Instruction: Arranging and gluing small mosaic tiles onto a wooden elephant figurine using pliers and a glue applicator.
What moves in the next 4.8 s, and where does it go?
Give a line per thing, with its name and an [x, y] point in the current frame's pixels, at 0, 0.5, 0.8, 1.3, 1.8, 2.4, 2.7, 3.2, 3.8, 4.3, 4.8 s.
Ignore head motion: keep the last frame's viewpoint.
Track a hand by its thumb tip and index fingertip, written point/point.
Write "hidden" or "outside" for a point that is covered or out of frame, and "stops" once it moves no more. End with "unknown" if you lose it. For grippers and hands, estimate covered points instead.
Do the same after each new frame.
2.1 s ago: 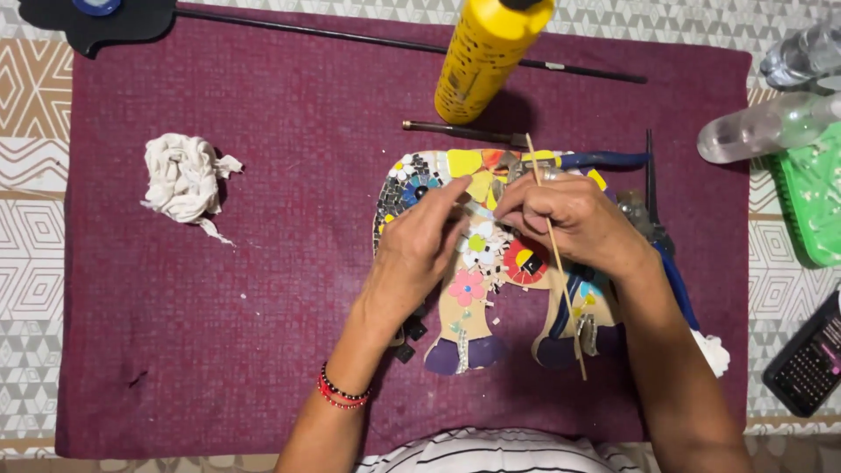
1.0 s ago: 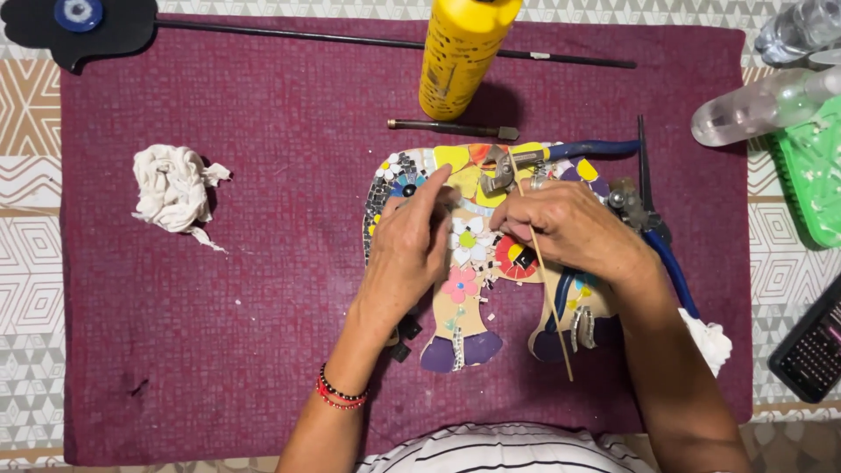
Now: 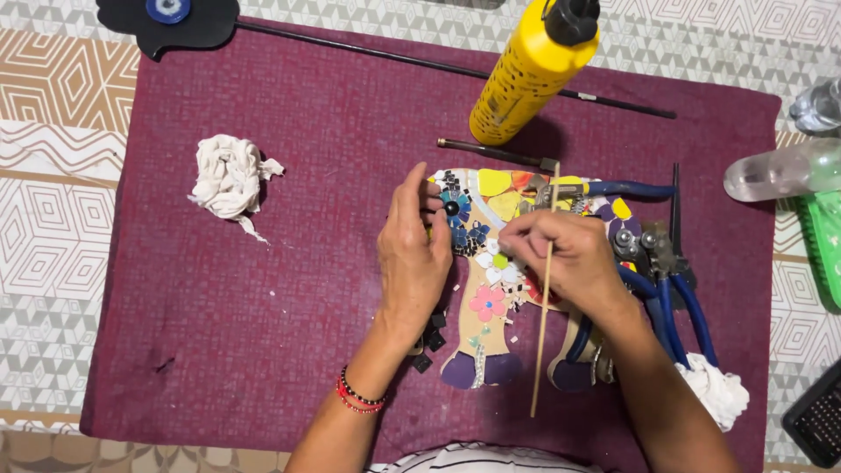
thin wooden skewer: [545, 289] [564, 282] [560, 288] [578, 339] [577, 319] [594, 302] [594, 305] [597, 302] [562, 304] [529, 273] [535, 271]
tiny black mosaic tile: hidden hidden hidden hidden hidden [516, 246] [518, 242] [512, 238] [504, 252] [475, 232] [471, 220]
left hand: [434, 215]/[420, 168] [457, 230]/[457, 175] [486, 268]/[514, 211] [487, 270]/[520, 221] [498, 271]/[523, 219] [507, 251]/[506, 202] [508, 255]/[502, 202] [500, 244]/[480, 194] [495, 262]/[480, 224] [469, 243]/[452, 216] [456, 232]/[435, 207]
right hand: [502, 240]/[542, 263] [517, 237]/[559, 254] [520, 255]/[556, 261] [528, 284]/[555, 291] [530, 283]/[560, 286] [526, 244]/[576, 256] [526, 246]/[582, 260] [525, 246]/[584, 269] [512, 254]/[557, 280] [492, 235]/[524, 257] [481, 219]/[528, 242]

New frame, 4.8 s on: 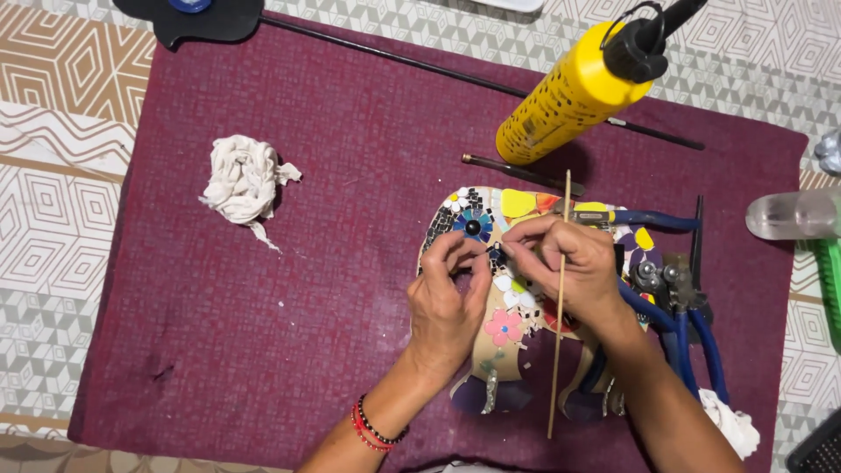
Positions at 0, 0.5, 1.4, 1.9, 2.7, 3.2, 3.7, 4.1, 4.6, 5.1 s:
thin wooden skewer: [560, 305] [562, 312] [514, 261] [506, 264] stops
tiny black mosaic tile: [495, 246] [493, 249] [489, 212] [484, 208] stops
left hand: [478, 256]/[460, 231] [485, 256]/[473, 239] [460, 252]/[442, 212] [457, 257]/[441, 210] stops
right hand: [505, 246]/[554, 274] [498, 251]/[551, 274] [492, 203]/[519, 238] [484, 202]/[515, 234] [486, 204]/[508, 236] [488, 204]/[505, 234] [490, 207]/[507, 239] stops

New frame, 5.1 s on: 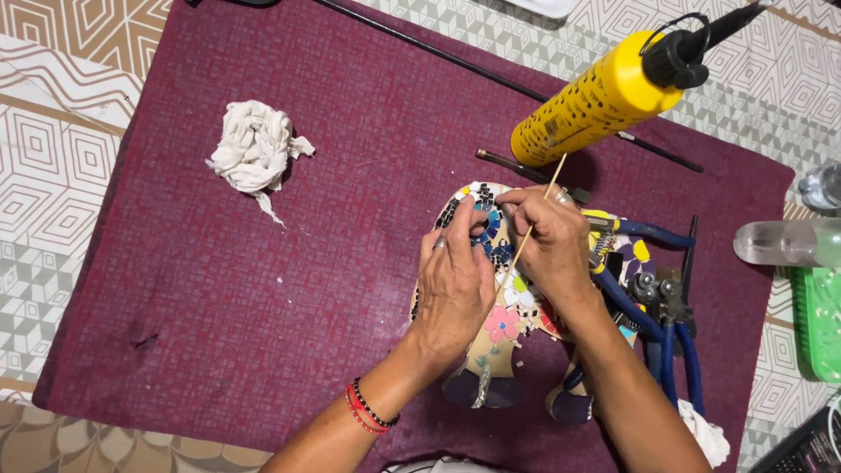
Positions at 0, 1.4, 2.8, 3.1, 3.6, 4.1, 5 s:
thin wooden skewer: [515, 259] [523, 259] [550, 324] [584, 335] [569, 332] [600, 341] [618, 346]
left hand: [474, 251]/[465, 198] [472, 253]/[463, 195] [458, 241]/[458, 182] [497, 263]/[505, 206] [488, 290]/[498, 276] [509, 298]/[520, 300] [547, 302]/[544, 298]
right hand: [503, 204]/[524, 236] [508, 203]/[532, 236] [524, 276]/[552, 298] [534, 266]/[579, 300] [526, 278]/[562, 302] [552, 283]/[591, 307] [572, 290]/[608, 310]

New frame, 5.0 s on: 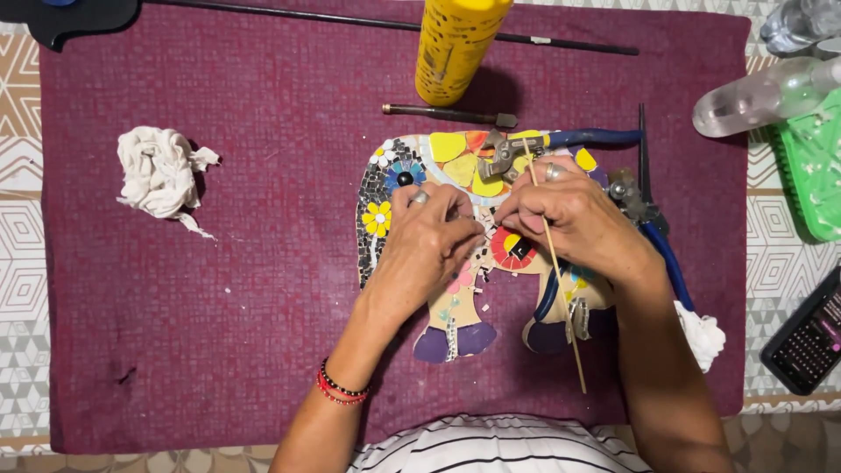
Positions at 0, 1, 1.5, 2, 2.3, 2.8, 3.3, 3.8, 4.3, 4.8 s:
thin wooden skewer: [556, 265] [534, 256] [502, 264] [510, 258] [517, 265] [526, 271] [515, 261] [544, 282] [553, 277] [530, 278]
left hand: [480, 240]/[477, 238] [406, 210]/[430, 159] [446, 254]/[448, 245] [453, 226]/[466, 206] [460, 221]/[462, 208] [450, 226]/[460, 221] [458, 229]/[468, 214] [459, 220]/[468, 208] [462, 222]/[465, 212] [453, 218]/[454, 214]
right hand: [499, 221]/[538, 232] [500, 227]/[529, 242] [466, 232]/[501, 245] [465, 225]/[506, 250] [468, 219]/[511, 252] [481, 228]/[516, 247] [473, 219]/[513, 239] [476, 217]/[528, 230] [477, 224]/[528, 227] [466, 216]/[522, 237]

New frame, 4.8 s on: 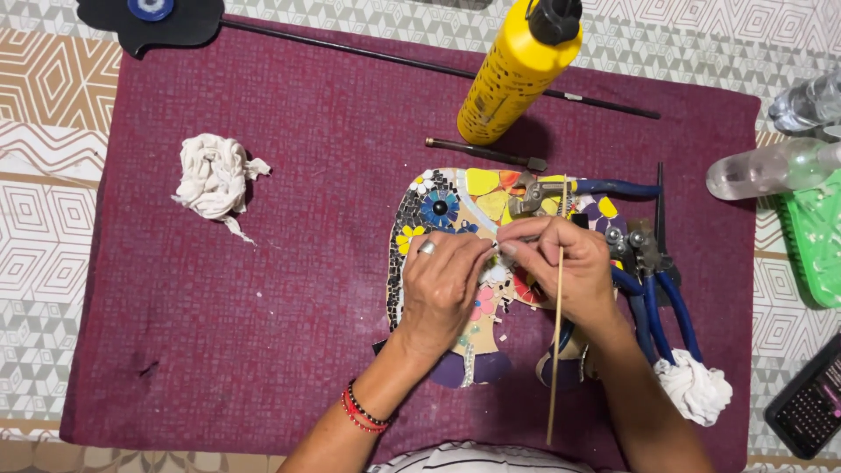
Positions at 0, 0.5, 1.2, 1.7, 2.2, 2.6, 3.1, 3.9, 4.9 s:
thin wooden skewer: [559, 311] [522, 258] [480, 234] [482, 234] [482, 231] [489, 232] [481, 236] [486, 235] [579, 276]
tiny black mosaic tile: [497, 244] [473, 198] [443, 185] [443, 186] [444, 186] [441, 186] [441, 186] [441, 186] hidden
left hand: [491, 248]/[492, 244] [464, 241]/[470, 228] [463, 267]/[478, 245] [463, 271]/[479, 245] [467, 273]/[478, 246] [466, 274]/[477, 246] [466, 276]/[478, 246] [465, 275]/[478, 246] [458, 249]/[467, 229]
right hand: [502, 247]/[553, 272] [471, 196]/[520, 225] [444, 179]/[472, 202] [449, 181]/[467, 200] [450, 182]/[466, 197] [450, 180]/[473, 202] [448, 183]/[468, 207] [454, 183]/[477, 208] [513, 213]/[553, 240]

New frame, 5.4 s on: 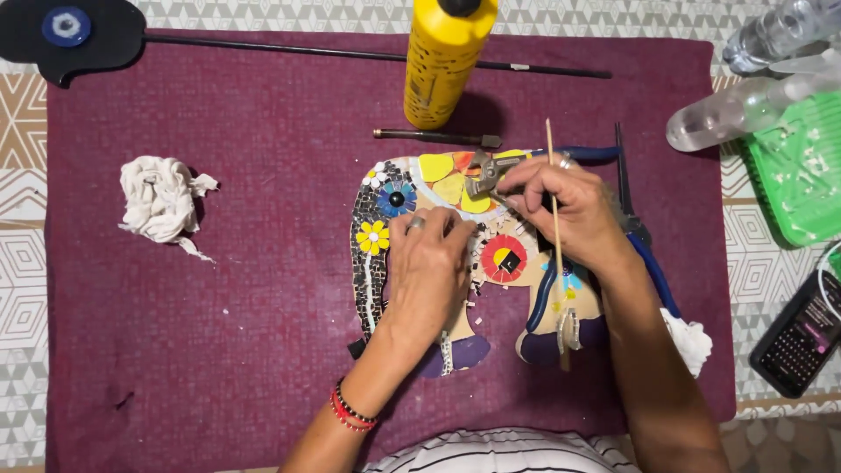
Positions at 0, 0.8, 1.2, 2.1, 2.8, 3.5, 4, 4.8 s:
thin wooden skewer: [559, 246] [562, 218] [562, 207] [573, 237] [561, 241] [560, 245] [561, 246] [568, 252]
tile nippers with blue and yellow handles: [526, 167] [525, 178] [527, 183] [517, 194] [510, 203] stops
small mosaic tile chip: hidden hidden [466, 215] [431, 212] [427, 210] stops
left hand: [457, 248]/[474, 233] [501, 234]/[503, 235] [471, 227]/[460, 205] [426, 218]/[428, 203] [423, 216]/[409, 217] [420, 215]/[405, 216] [419, 215]/[404, 212] [421, 212]/[400, 208]
right hand: [505, 199]/[533, 213] [537, 251]/[556, 152] [542, 233]/[560, 146] [560, 210]/[533, 164] [529, 223]/[526, 175] [543, 218]/[525, 180] [536, 225]/[524, 179] [542, 218]/[528, 190]

